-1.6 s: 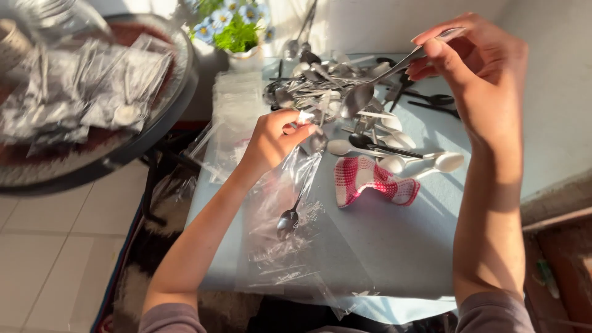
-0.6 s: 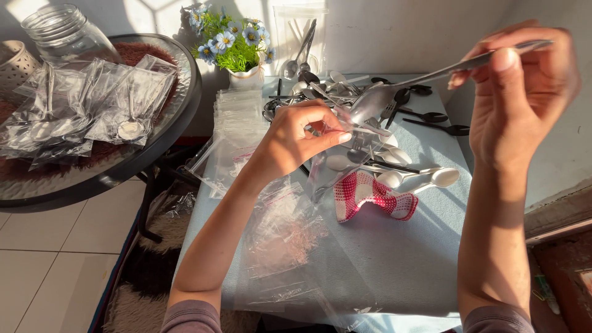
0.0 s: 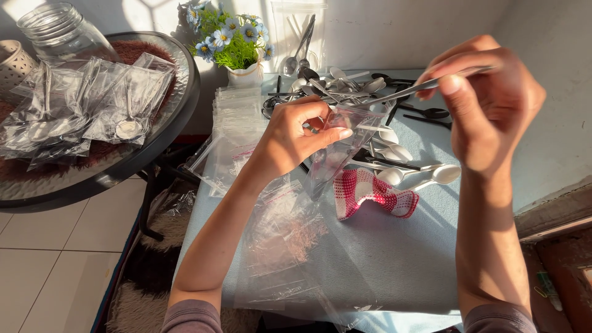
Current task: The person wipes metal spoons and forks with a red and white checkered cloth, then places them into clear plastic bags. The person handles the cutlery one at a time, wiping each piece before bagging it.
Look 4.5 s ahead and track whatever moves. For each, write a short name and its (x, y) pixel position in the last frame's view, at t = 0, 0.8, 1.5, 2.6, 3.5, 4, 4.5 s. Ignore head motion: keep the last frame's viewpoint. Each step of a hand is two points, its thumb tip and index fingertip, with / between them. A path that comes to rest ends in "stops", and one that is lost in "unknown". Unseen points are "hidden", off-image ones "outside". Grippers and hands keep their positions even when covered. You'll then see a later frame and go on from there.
clear plastic zip bag: (340, 148) (313, 135) (323, 119) (325, 146) (312, 150) (77, 81) hidden
long metal spoon: (402, 93) (303, 132) (314, 116) (316, 139) (310, 139) hidden hidden
small metal spoon: (329, 178) (332, 148) (344, 123) (340, 153) (320, 160) hidden hidden
left hand: (347, 131)/(322, 138) (291, 84)/(294, 83) (303, 89)/(292, 65) (307, 134)/(311, 121) (295, 145)/(299, 144) (32, 55)/(48, 79) unknown
right hand: (448, 74)/(438, 73) (326, 120)/(328, 102) (347, 90)/(361, 77) (346, 136)/(343, 116) (350, 136)/(350, 132) (348, 171)/(340, 153) (358, 168)/(352, 150)

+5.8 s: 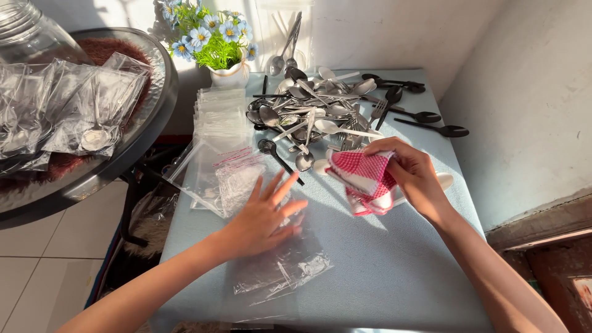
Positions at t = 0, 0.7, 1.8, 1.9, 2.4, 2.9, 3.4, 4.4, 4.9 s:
red and white checkered cloth: (364, 178) (331, 200) (329, 235) (331, 237) (333, 230) (322, 206) (315, 197) (325, 218) (326, 202)
shiny metal spoon: hidden hidden (379, 116) (379, 117) (399, 89) (383, 217) (329, 270) (359, 212) (351, 225)
left hand: (303, 231)/(309, 204) (335, 222)/(335, 209) (334, 240)/(343, 221) (336, 247)/(344, 222) (331, 230)/(341, 220) (315, 212)/(324, 219) (316, 204)/(319, 207) (330, 244)/(334, 230) (340, 220)/(333, 209)
right hand: (388, 161)/(367, 154) (343, 196)/(350, 187) (376, 87)/(381, 99) (373, 88)/(379, 98) (439, 64)/(435, 70) (379, 220)/(377, 208) (350, 252)/(345, 254) (366, 224)/(348, 223) (354, 236)/(348, 244)

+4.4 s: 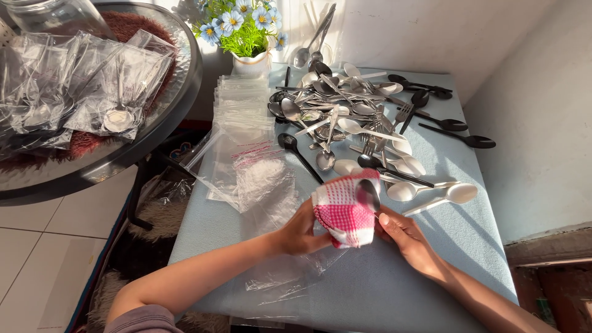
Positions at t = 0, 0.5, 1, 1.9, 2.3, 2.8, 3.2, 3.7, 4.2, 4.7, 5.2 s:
red and white checkered cloth: (345, 210) (350, 194) (344, 182) (356, 195) (339, 173) (361, 205) (365, 213) (359, 199) (375, 197) (386, 188) (406, 184)
shiny metal spoon: (375, 208) (364, 220) (357, 217) (362, 224) (355, 211) (357, 207) (351, 195) (344, 186) (348, 184) (333, 173) (354, 187)
left hand: (345, 237)/(349, 224) (357, 214)/(351, 202) (352, 182)/(342, 193) (361, 204)/(357, 201) (349, 183)/(345, 175) (367, 209)/(361, 220) (373, 218)/(368, 227) (364, 204)/(360, 210) (370, 215)/(376, 182) (336, 166)/(353, 154) (353, 190)/(362, 212)
right hand: (381, 220)/(361, 218) (367, 231)/(359, 239) (362, 233)/(353, 242) (360, 234)/(355, 243) (362, 233)/(356, 246) (368, 235)/(351, 244) (374, 234)/(357, 248) (370, 225)/(359, 243) (376, 217)/(373, 195) (394, 198)/(397, 179) (406, 195)/(417, 167)

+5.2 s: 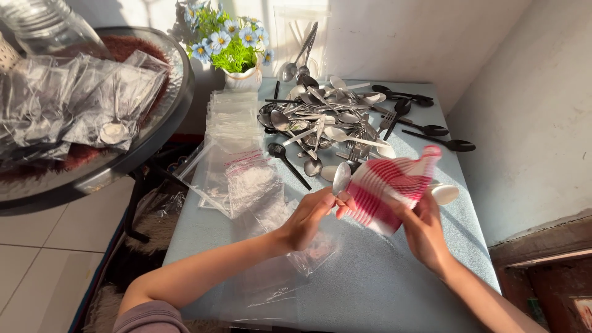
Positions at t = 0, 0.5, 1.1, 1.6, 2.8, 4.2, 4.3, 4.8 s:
red and white checkered cloth: (388, 189) (372, 207) (389, 189) (360, 201) (354, 233) (406, 195) (394, 205) (353, 235)
shiny metal spoon: (337, 192) (332, 190) (335, 210) (334, 206) (336, 208) (319, 197) (332, 202) (340, 213)
left hand: (335, 195)/(346, 216) (330, 198)/(339, 208) (327, 216)/(340, 223) (323, 213)/(326, 227) (328, 217)/(332, 233) (321, 209)/(326, 224) (329, 212)/(333, 229) (338, 222)/(348, 232)
right hand: (389, 199)/(399, 172) (375, 208)/(387, 205) (394, 198)/(408, 180) (372, 209)/(387, 200) (389, 218)/(373, 201) (408, 189)/(410, 169) (384, 198)/(399, 177) (339, 271)/(328, 261)

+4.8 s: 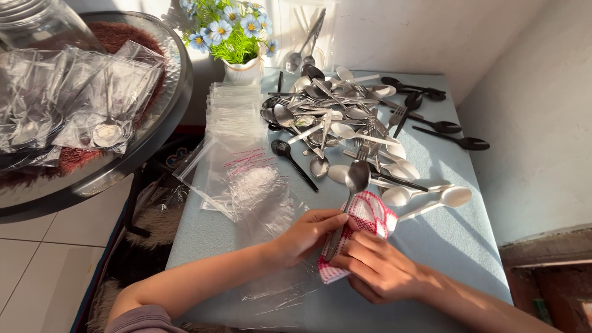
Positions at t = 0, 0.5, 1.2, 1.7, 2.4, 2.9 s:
red and white checkered cloth: (361, 231) (347, 215) (365, 228) (387, 209) (380, 229) (345, 185)
shiny metal spoon: (347, 207) (321, 192) (333, 194) (352, 213) (348, 218) (364, 207)
left hand: (345, 217)/(355, 227) (325, 196)/(333, 210) (335, 202)/(338, 220) (346, 225)/(344, 242) (351, 242)/(349, 232) (331, 207)/(335, 199)
right hand: (346, 268)/(335, 258) (353, 258)/(342, 246) (368, 217)/(365, 194) (404, 209)/(398, 211) (408, 196)/(396, 204) (375, 205)/(380, 190)

